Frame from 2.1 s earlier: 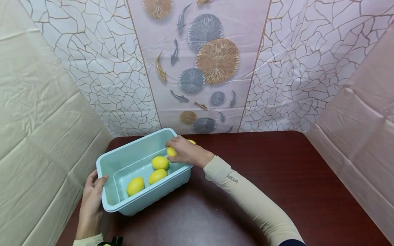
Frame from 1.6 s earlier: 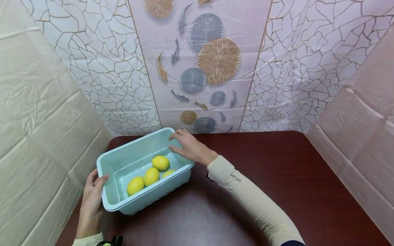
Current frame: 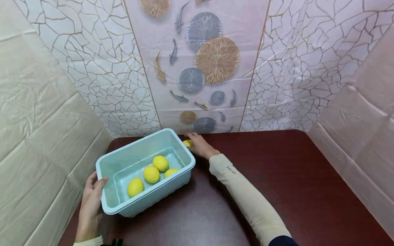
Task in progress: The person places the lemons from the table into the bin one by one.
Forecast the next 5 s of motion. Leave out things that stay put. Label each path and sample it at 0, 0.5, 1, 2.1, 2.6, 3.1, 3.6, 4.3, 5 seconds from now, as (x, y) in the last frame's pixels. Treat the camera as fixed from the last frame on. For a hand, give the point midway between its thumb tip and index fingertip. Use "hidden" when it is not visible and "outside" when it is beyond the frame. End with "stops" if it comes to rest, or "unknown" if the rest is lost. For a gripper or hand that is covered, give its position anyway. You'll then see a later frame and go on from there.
yellow lemon: (188, 143) (187, 144) (186, 145) (185, 145) (186, 144) (186, 144) (187, 142) (188, 137) (182, 134)
right hand: (188, 141) (187, 143) (188, 144) (189, 143) (189, 143) (190, 143) (190, 142) (191, 136) (186, 133)

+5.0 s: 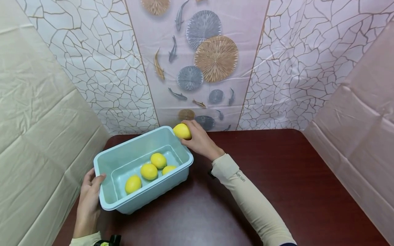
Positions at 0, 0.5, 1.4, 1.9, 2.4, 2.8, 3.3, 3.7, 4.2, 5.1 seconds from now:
yellow lemon: (182, 131) (174, 134) (166, 142) (166, 145) (165, 147) (165, 147) (165, 148) (166, 154) (170, 161) (170, 161)
right hand: (185, 131) (177, 135) (169, 142) (168, 146) (168, 148) (168, 148) (168, 149) (168, 147) (170, 144) (180, 139)

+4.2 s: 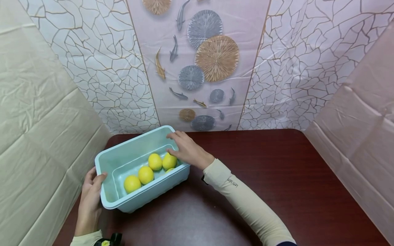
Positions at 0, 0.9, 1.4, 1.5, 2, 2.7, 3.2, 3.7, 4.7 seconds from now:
light blue plastic bin: (144, 169) (144, 169) (144, 169) (144, 169) (144, 169) (148, 171) (157, 173) (166, 173) (179, 172)
yellow lemon: (170, 170) (170, 170) (170, 170) (170, 170) (170, 170) (169, 176) (174, 181) (181, 183) (192, 186)
yellow lemon: (169, 161) (169, 161) (169, 161) (169, 161) (169, 161) (175, 163) (183, 167) (192, 171) (204, 174)
left hand: (107, 168) (107, 168) (107, 168) (107, 167) (105, 166) (106, 167) (115, 166) (126, 162) (142, 157)
right hand: (171, 144) (180, 139) (183, 137) (183, 137) (182, 138) (187, 140) (196, 144) (207, 148) (223, 150)

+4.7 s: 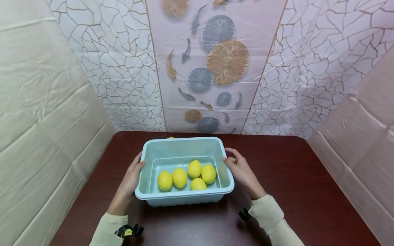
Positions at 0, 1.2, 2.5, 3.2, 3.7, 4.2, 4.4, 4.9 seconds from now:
light blue plastic bin: (184, 172) (201, 170) (211, 168) stops
yellow lemon: (198, 184) (212, 184) (222, 183) stops
yellow lemon: (209, 174) (223, 175) (232, 174) stops
left hand: (149, 154) (165, 151) (171, 146) (175, 140) (178, 140) (178, 140) (178, 141) (177, 143)
right hand: (228, 152) (242, 149) (253, 151) stops

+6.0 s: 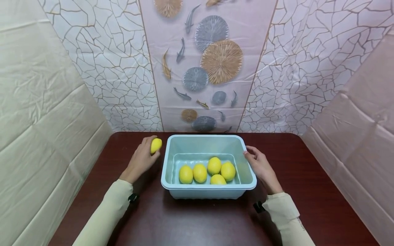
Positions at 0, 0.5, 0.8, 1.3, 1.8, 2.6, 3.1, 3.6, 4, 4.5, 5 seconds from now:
yellow lemon: (156, 146) (156, 146) (158, 147) (164, 152) (173, 161) (179, 171) (184, 181) (184, 181) (184, 181) (184, 181) (177, 177)
left hand: (162, 143) (164, 144) (167, 145) (172, 151) (180, 161) (186, 171) (186, 173) (183, 164) (177, 157) (175, 156) (172, 154)

